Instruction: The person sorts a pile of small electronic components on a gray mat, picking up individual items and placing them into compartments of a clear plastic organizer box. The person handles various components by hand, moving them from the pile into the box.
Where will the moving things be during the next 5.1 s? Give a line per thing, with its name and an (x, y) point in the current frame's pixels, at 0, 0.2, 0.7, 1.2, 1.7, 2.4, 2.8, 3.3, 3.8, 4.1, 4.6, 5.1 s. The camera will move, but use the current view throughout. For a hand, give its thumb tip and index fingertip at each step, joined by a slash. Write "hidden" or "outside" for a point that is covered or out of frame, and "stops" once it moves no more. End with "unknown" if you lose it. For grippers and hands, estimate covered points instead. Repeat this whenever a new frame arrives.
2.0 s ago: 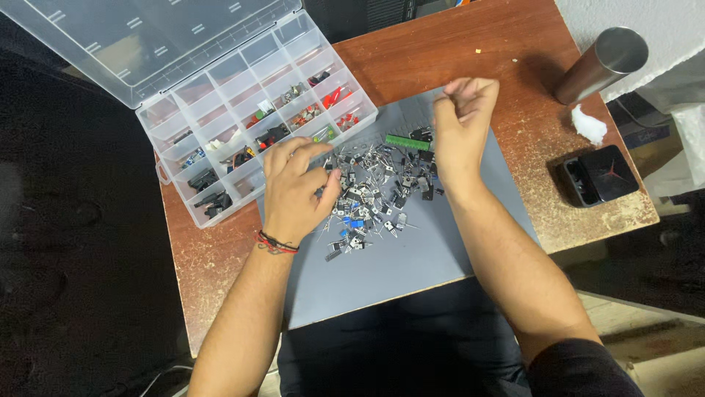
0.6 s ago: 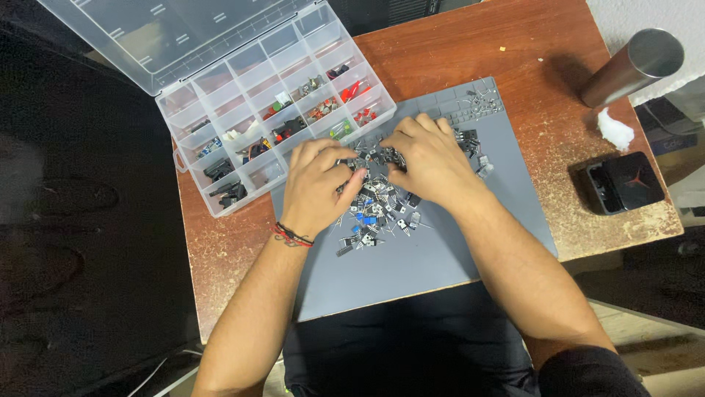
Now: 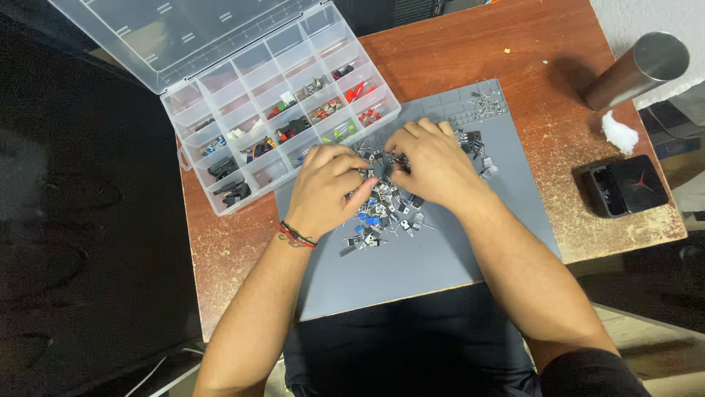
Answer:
left hand: (374, 177)/(355, 190) (382, 190)/(367, 194) (384, 198)/(380, 188) (382, 192)/(377, 187) (378, 185)/(376, 181) (378, 184)/(377, 177) (368, 173)/(369, 161) (365, 170)/(371, 151) (362, 167)/(367, 157) (360, 165)/(364, 162) (372, 172)/(366, 145) (361, 165)/(362, 150)
right hand: (397, 170)/(395, 153) (399, 165)/(399, 154) (396, 170)/(394, 145) (399, 150)/(397, 145) (393, 159)/(390, 152) (390, 164)/(387, 155) (377, 173)/(375, 164) (379, 169)/(379, 148) (376, 171)/(379, 157) (377, 166)/(377, 154) (381, 155)/(382, 148) (377, 164)/(376, 142)

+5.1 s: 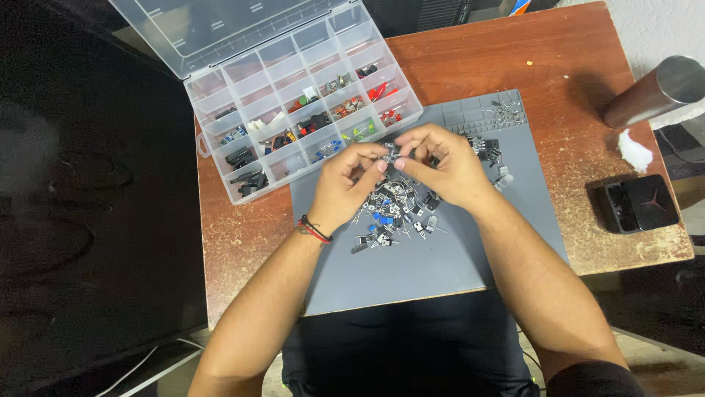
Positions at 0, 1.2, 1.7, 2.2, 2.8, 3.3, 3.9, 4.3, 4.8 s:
small black metal-legged component: (390, 153) (384, 146) (215, 109) hidden hidden hidden hidden hidden hidden
left hand: (381, 164)/(383, 150) (368, 150)/(366, 126) (193, 125)/(203, 113) (183, 136)/(203, 115) (283, 148)/(284, 165) (263, 167)/(285, 164) (265, 165)/(287, 157) stops
right hand: (398, 165)/(399, 142) (406, 152)/(402, 139) (411, 145)/(408, 133) (412, 143)/(409, 133) (313, 247)/(325, 242) (229, 360)/(244, 341) (229, 329)/(245, 304) (225, 338)/(242, 319) (224, 330)/(239, 301)

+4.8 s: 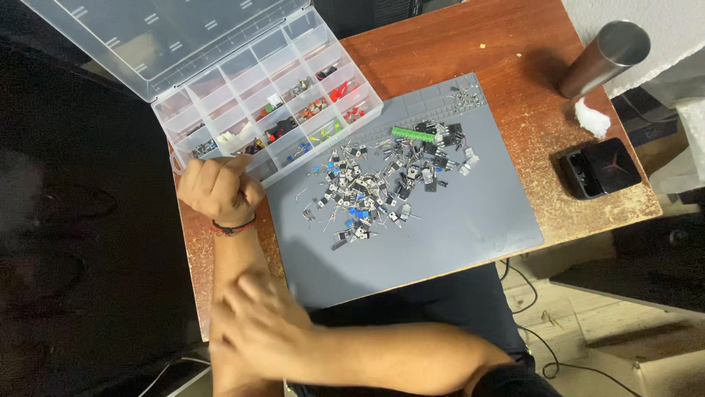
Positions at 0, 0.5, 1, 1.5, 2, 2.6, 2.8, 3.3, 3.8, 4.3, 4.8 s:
green terminal block strip: (413, 135) (413, 135) (413, 135) (413, 135) (413, 135) (397, 139) (393, 142) (388, 145) stops
pile of small electronic components: (386, 181) (386, 181) (386, 181) (386, 181) (396, 185) (380, 179) (372, 182) (360, 185) (358, 187) (372, 173) (379, 180)
left hand: (232, 177)/(250, 163) (229, 178)/(247, 163) (228, 176)/(251, 168) (279, 168)/(288, 174) (286, 163)/(293, 177) (302, 163)/(307, 175) (298, 166)/(307, 171) (272, 163)/(279, 144) (205, 171)/(194, 146) (301, 262)/(299, 230) (342, 262)/(332, 251)
right hand: (209, 339)/(223, 310) (216, 347)/(226, 308) (347, 287)/(336, 261) (451, 170)/(443, 154) (443, 170)/(467, 127) (411, 162)/(413, 134) (405, 162)/(410, 123) (399, 168)/(400, 131) (278, 304)/(268, 243) (319, 263)/(311, 223) (439, 266)/(435, 253)

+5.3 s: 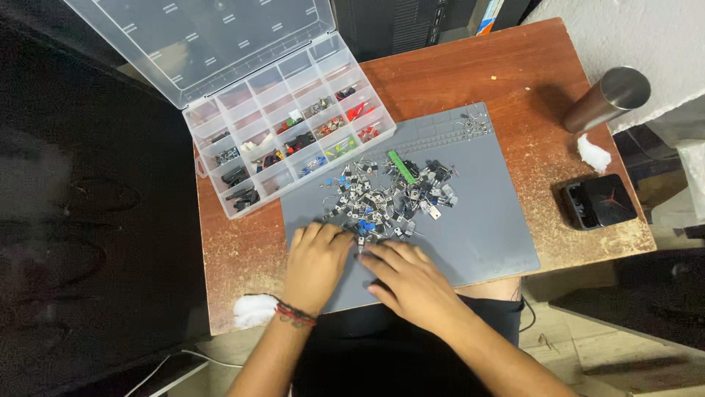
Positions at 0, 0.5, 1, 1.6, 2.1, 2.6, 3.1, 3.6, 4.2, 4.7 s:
green terminal block strip: (401, 167) (401, 167) (401, 167) (395, 161) (381, 181) (371, 179) (359, 185) stops
pile of small electronic components: (388, 198) (397, 191) (358, 192) stops
left hand: (352, 242)/(349, 237) (364, 188)/(364, 189) (340, 184)/(346, 179) (353, 188)/(356, 188) (360, 196)/(355, 167) (352, 188)/(356, 186) (358, 190)/(360, 183) (360, 188)/(364, 184) (360, 190)/(362, 189) (363, 188)/(364, 175)
right hand: (370, 289)/(362, 258) (386, 245)/(379, 238) (411, 144)/(409, 142) (396, 170)/(400, 158) (380, 186)/(378, 179) (379, 185)/(374, 173) (373, 187)/(370, 176) (369, 187)/(369, 187) (371, 187)/(370, 187) (371, 186)/(371, 177)

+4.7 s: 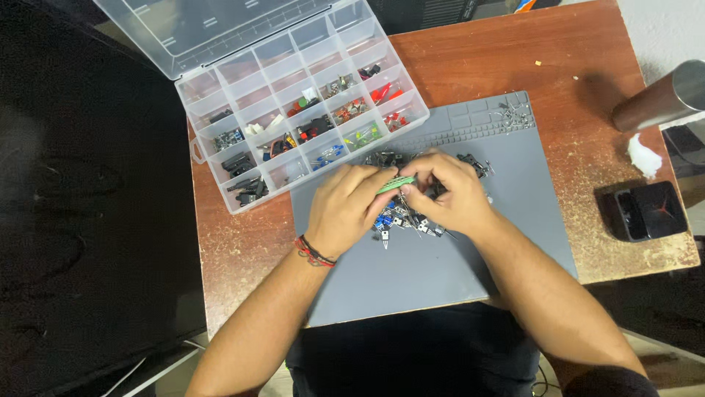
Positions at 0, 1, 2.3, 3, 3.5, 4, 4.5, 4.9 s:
green terminal block strip: (397, 183) (410, 174) (381, 259) (415, 191) (419, 188) (424, 186) stops
small green terminal block: hidden hidden hidden hidden (389, 176) (386, 179) (339, 151) (248, 91)
left hand: (395, 187)/(397, 172) (395, 184)/(394, 171) (372, 166)/(373, 160) (387, 182)/(388, 167) (383, 182)/(387, 167) (386, 183)/(388, 169) (339, 156)/(342, 141) (245, 98)/(238, 83)
right hand: (403, 184)/(404, 174) (410, 174)/(397, 159) (371, 270)/(377, 255) (392, 188)/(388, 174) (396, 178)/(390, 169) (398, 175)/(396, 171) stops

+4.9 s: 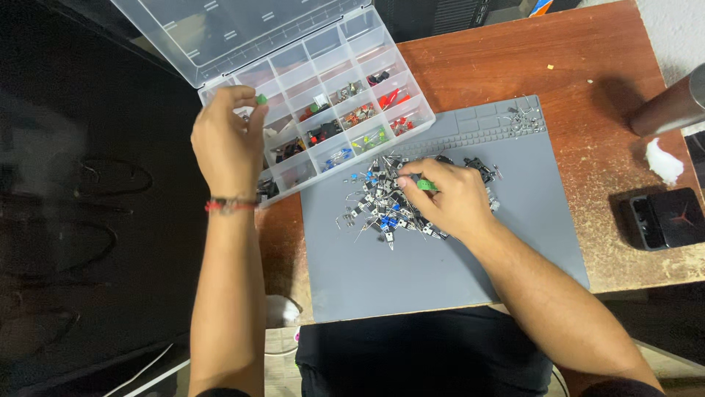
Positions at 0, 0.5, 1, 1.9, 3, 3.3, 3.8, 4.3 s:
green terminal block strip: (425, 185) (426, 175) (413, 179) (411, 177) (422, 181) (430, 189) stops
left hand: (258, 105)/(252, 92) (276, 110)/(279, 97) (396, 180)/(399, 166) (399, 184)/(401, 173) (398, 186)/(403, 177) (395, 184)/(395, 173) stops
right hand: (403, 177)/(402, 173) (411, 182)/(422, 160) (404, 183)/(404, 167) (417, 182)/(403, 163) (410, 179)/(410, 179) (401, 190)/(410, 178) (406, 182)/(406, 172) (403, 181)/(403, 171)

